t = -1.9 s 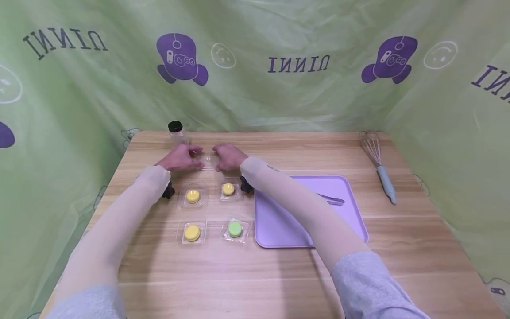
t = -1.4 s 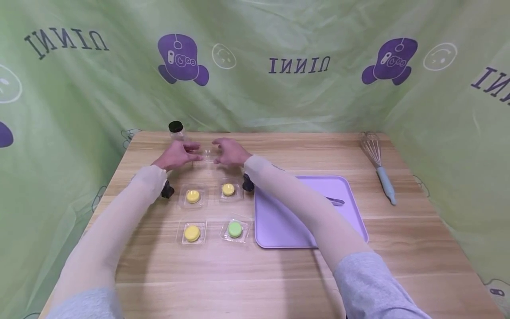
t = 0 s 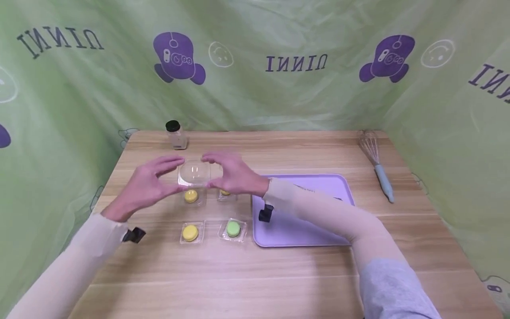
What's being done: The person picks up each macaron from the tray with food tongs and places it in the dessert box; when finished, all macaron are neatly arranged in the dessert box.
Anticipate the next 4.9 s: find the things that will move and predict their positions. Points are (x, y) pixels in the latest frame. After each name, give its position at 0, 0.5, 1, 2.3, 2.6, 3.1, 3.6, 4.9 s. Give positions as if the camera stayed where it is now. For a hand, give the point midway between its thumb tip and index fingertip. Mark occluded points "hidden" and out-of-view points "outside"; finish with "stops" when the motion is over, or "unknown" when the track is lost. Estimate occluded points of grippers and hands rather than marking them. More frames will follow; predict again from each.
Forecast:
clear plastic dome lid: (194, 174) (191, 208) (190, 229) stops
left hand: (186, 175) (181, 209) (181, 227) (180, 235) (181, 236) (182, 235) (182, 233) (193, 163)
right hand: (202, 173) (198, 210) (197, 227) (195, 233) (195, 235) (196, 234) (196, 232) (219, 154)

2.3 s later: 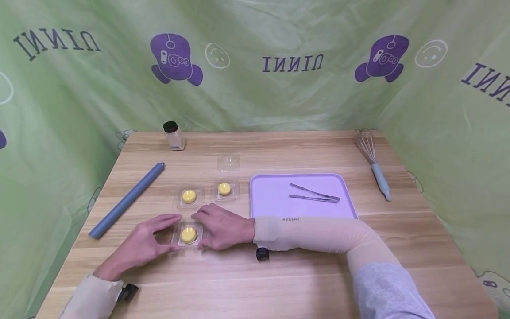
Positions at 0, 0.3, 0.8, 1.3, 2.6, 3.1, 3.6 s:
left hand: (178, 236) (179, 236) (181, 235) (181, 233) (190, 163) (211, 133) (220, 139)
right hand: (193, 233) (194, 235) (194, 234) (194, 232) (216, 154) (232, 128) (239, 136)

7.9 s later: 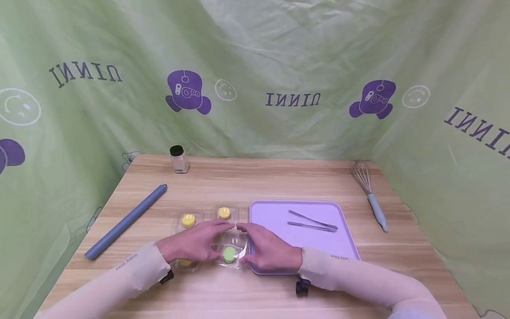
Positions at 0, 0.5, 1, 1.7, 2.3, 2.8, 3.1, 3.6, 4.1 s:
left hand: (228, 244) (225, 246) (223, 249) (224, 255) (223, 253) stops
right hand: (238, 245) (234, 250) (230, 255) (232, 255) (231, 252) (231, 252) (232, 250) stops

